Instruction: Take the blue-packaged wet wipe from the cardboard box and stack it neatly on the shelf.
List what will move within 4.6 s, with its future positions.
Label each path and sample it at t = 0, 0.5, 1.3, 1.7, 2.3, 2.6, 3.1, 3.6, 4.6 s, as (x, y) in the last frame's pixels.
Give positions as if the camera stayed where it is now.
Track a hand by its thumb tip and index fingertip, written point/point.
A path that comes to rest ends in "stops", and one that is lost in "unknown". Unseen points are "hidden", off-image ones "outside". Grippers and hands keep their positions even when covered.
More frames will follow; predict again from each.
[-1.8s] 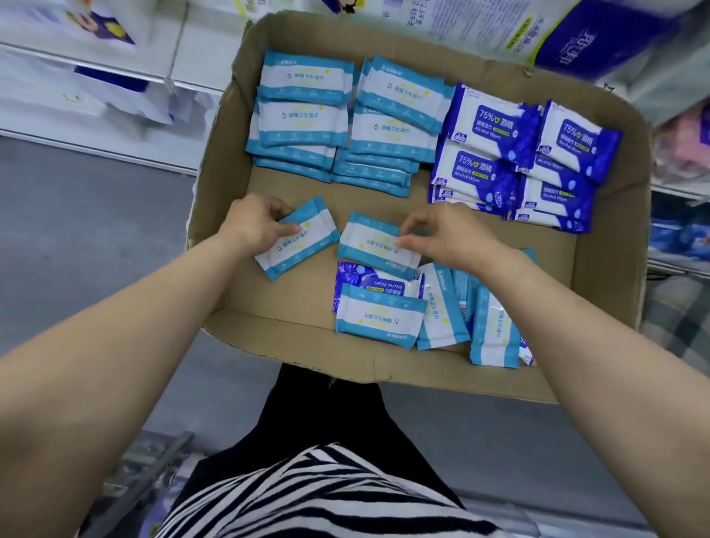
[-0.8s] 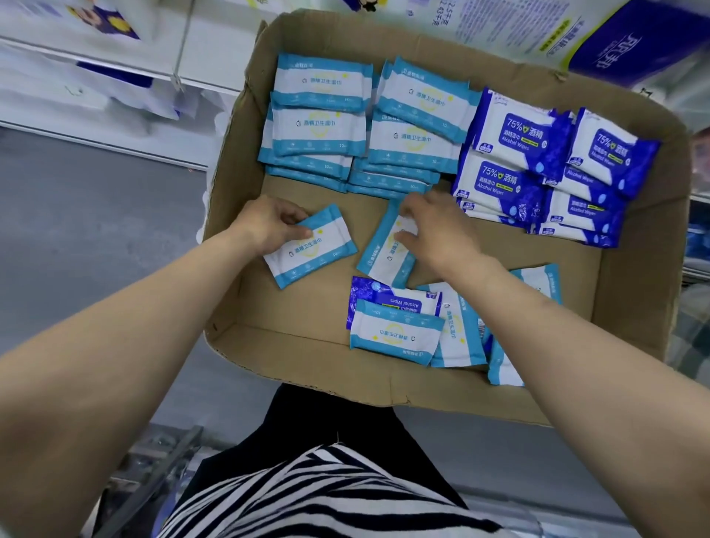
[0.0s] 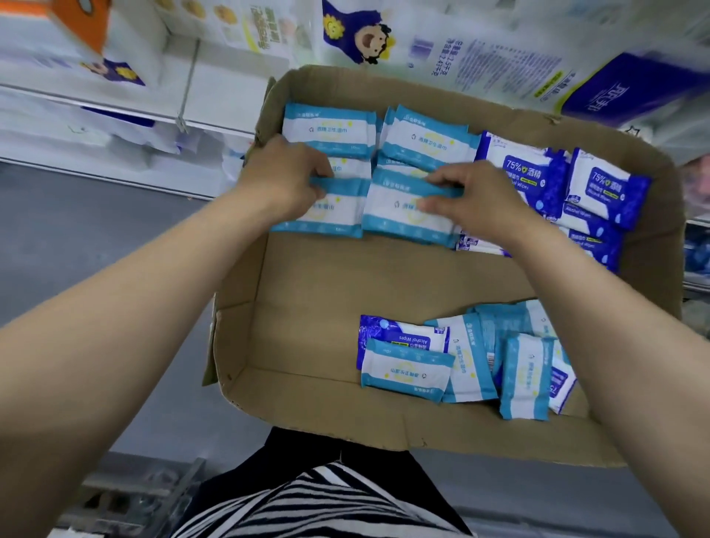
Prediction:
teal and white wet wipe pack: (319, 206) (338, 128) (338, 126) (338, 126) (338, 126) (338, 126) (338, 126) hidden hidden
teal and white wet wipe pack: (412, 206) (428, 140) (419, 129) (419, 129) (419, 129) (419, 129) (419, 129) hidden hidden
teal and white wet wipe pack: (406, 369) (406, 369) (405, 372) (385, 344) (349, 305) (346, 304) (329, 162) (336, 124) (331, 120)
teal and white wet wipe pack: (465, 357) (465, 357) (457, 354) (479, 313) (422, 287) (424, 291) (423, 166) (431, 139) (428, 133)
teal and white wet wipe pack: (499, 329) (499, 329) (499, 329) (499, 329) (499, 329) (499, 329) (499, 329) (499, 329) (493, 353)
teal and white wet wipe pack: (526, 377) (526, 377) (526, 377) (526, 377) (526, 377) (526, 377) (526, 377) (526, 377) (554, 379)
left hand: (322, 182)/(329, 165) (350, 171)/(350, 133) (412, 366)/(409, 347) (380, 335)/(382, 326) (349, 293)/(370, 262) (345, 294)/(351, 277) (331, 147)/(324, 122) (354, 160)/(350, 119) (493, 353)/(526, 308)
right hand: (418, 202)/(422, 180) (419, 189)/(421, 148) (466, 356)/(487, 329) (482, 308)/(486, 298) (421, 281)/(422, 261) (427, 294)/(433, 278) (433, 143)/(427, 139) (427, 173)/(431, 134) (561, 369)/(578, 373)

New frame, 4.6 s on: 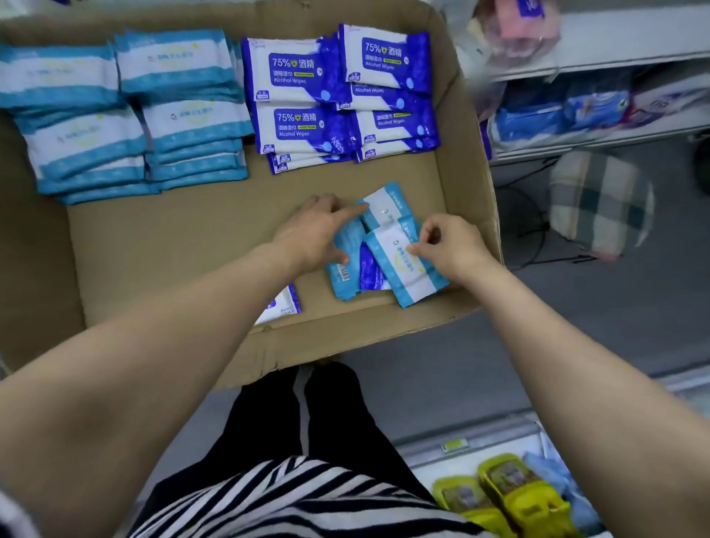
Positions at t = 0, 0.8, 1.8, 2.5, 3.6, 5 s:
teal and white wet wipe pack: (347, 260) (252, 222) (99, 150) (92, 142) (79, 143) (79, 143)
teal and white wet wipe pack: (406, 261) (344, 218) (198, 126) (186, 117) (197, 119) (197, 119)
teal and white wet wipe pack: hidden (326, 256) (326, 256) (326, 256) (339, 270) (154, 264)
teal and white wet wipe pack: (385, 209) (385, 209) (385, 209) hidden (389, 226) (245, 220)
left hand: (346, 259)/(362, 203) (231, 224)/(217, 207) (79, 139)/(58, 115) (104, 165)/(78, 129) (333, 259)/(338, 213) (154, 254)/(149, 247)
right hand: (410, 248)/(423, 246) (339, 214)/(340, 200) (181, 126)/(179, 105) (190, 154)/(190, 112) (385, 237)/(413, 207) (233, 214)/(239, 199)

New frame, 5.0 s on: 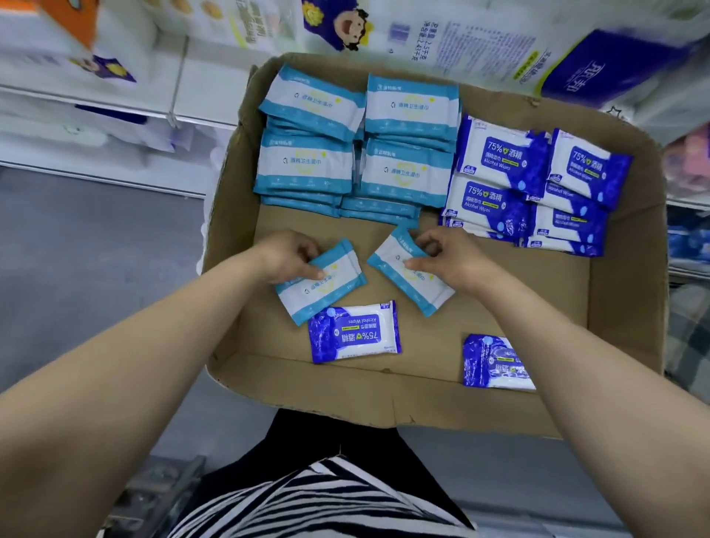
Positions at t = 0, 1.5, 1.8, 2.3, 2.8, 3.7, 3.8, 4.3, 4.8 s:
teal and white wet wipe pack: (321, 282) (314, 161) (314, 161) (314, 161) (314, 161) (314, 161) (314, 161) (314, 161) (306, 157)
teal and white wet wipe pack: (412, 271) (410, 172) (410, 172) (410, 172) (410, 172) (410, 172) (410, 172) (410, 172) (402, 180)
dark blue alcohol wipe pack: (354, 332) (363, 335) (378, 316) (401, 295) (397, 296) (494, 149) (497, 149) (508, 147) (508, 147)
dark blue alcohol wipe pack: (501, 363) (483, 340) (460, 311) (461, 276) (467, 302) (588, 172) stops
left hand: (328, 275)/(318, 264) (368, 331)/(356, 304) (384, 310)/(370, 298) (392, 280)/(385, 261) (394, 287)/(396, 268) (506, 199)/(512, 157) (507, 199)/(513, 154) (353, 136)/(341, 101) (310, 163)/(303, 119)
right hand: (404, 263)/(410, 250) (491, 343)/(496, 333) (467, 311)/(469, 300) (485, 281)/(499, 277) (467, 302)/(477, 274) (558, 203)/(577, 162) (555, 198)/(581, 155) (427, 132)/(435, 113) (399, 189)/(421, 151)

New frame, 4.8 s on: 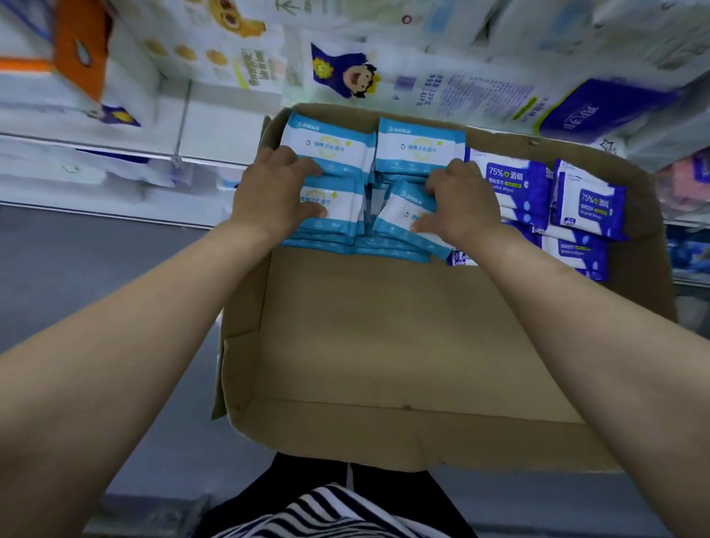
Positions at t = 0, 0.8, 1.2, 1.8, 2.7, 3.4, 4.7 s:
teal and white wet wipe pack: (323, 204) (318, 250) (93, 274) hidden hidden hidden hidden
teal and white wet wipe pack: (414, 219) (430, 233) (226, 205) hidden hidden hidden hidden
left hand: (325, 208)/(317, 166) (325, 238)/(304, 223) (125, 248)/(97, 234) unknown
right hand: (411, 227)/(430, 190) (427, 240)/(433, 215) (244, 199)/(254, 155) unknown

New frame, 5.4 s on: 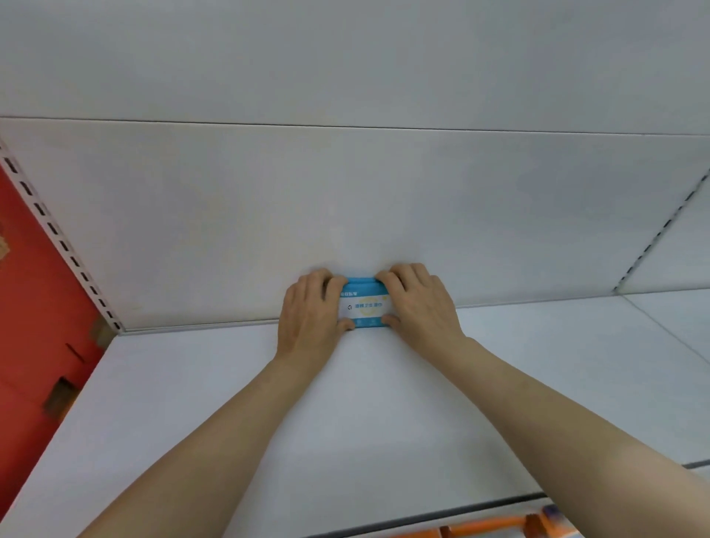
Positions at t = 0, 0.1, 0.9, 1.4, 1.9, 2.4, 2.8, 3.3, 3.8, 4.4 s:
teal and white wet wipe pack: hidden hidden hidden outside outside outside outside outside outside (665, 503)
teal and white wet wipe pack: (363, 283) (364, 283) (379, 284) stops
left hand: (350, 331)/(337, 286) (350, 332)/(336, 286) outside outside outside outside outside outside outside (671, 532)/(647, 508)
right hand: (391, 326)/(386, 284) (392, 327)/(386, 287) outside outside outside outside outside outside outside outside

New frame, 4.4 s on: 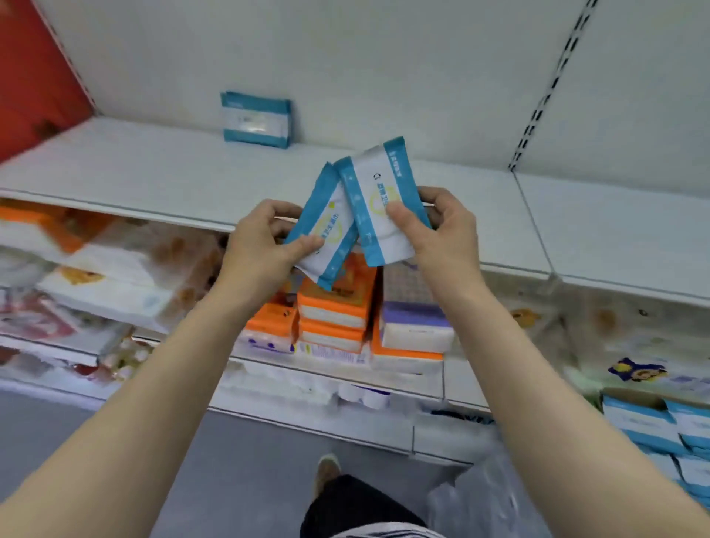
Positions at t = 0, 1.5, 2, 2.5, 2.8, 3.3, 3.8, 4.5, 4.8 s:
teal and white wet wipe pack: (327, 226) (241, 115) (260, 111) (261, 108) (261, 108) (261, 108) hidden hidden hidden
teal and white wet wipe pack: (384, 202) (242, 129) (256, 131) (257, 132) (257, 132) (257, 132) hidden hidden hidden
left hand: (320, 242)/(305, 219) (212, 78)/(219, 72) (240, 152)/(244, 103) (242, 117)/(236, 69) (326, 122)/(318, 73) outside outside (662, 433)/(636, 403) (656, 433)/(635, 405)
right hand: (392, 206)/(402, 196) (255, 130)/(256, 116) (270, 153)/(273, 109) (281, 118)/(300, 93) (386, 111)/(406, 81) outside outside outside/(708, 408) outside

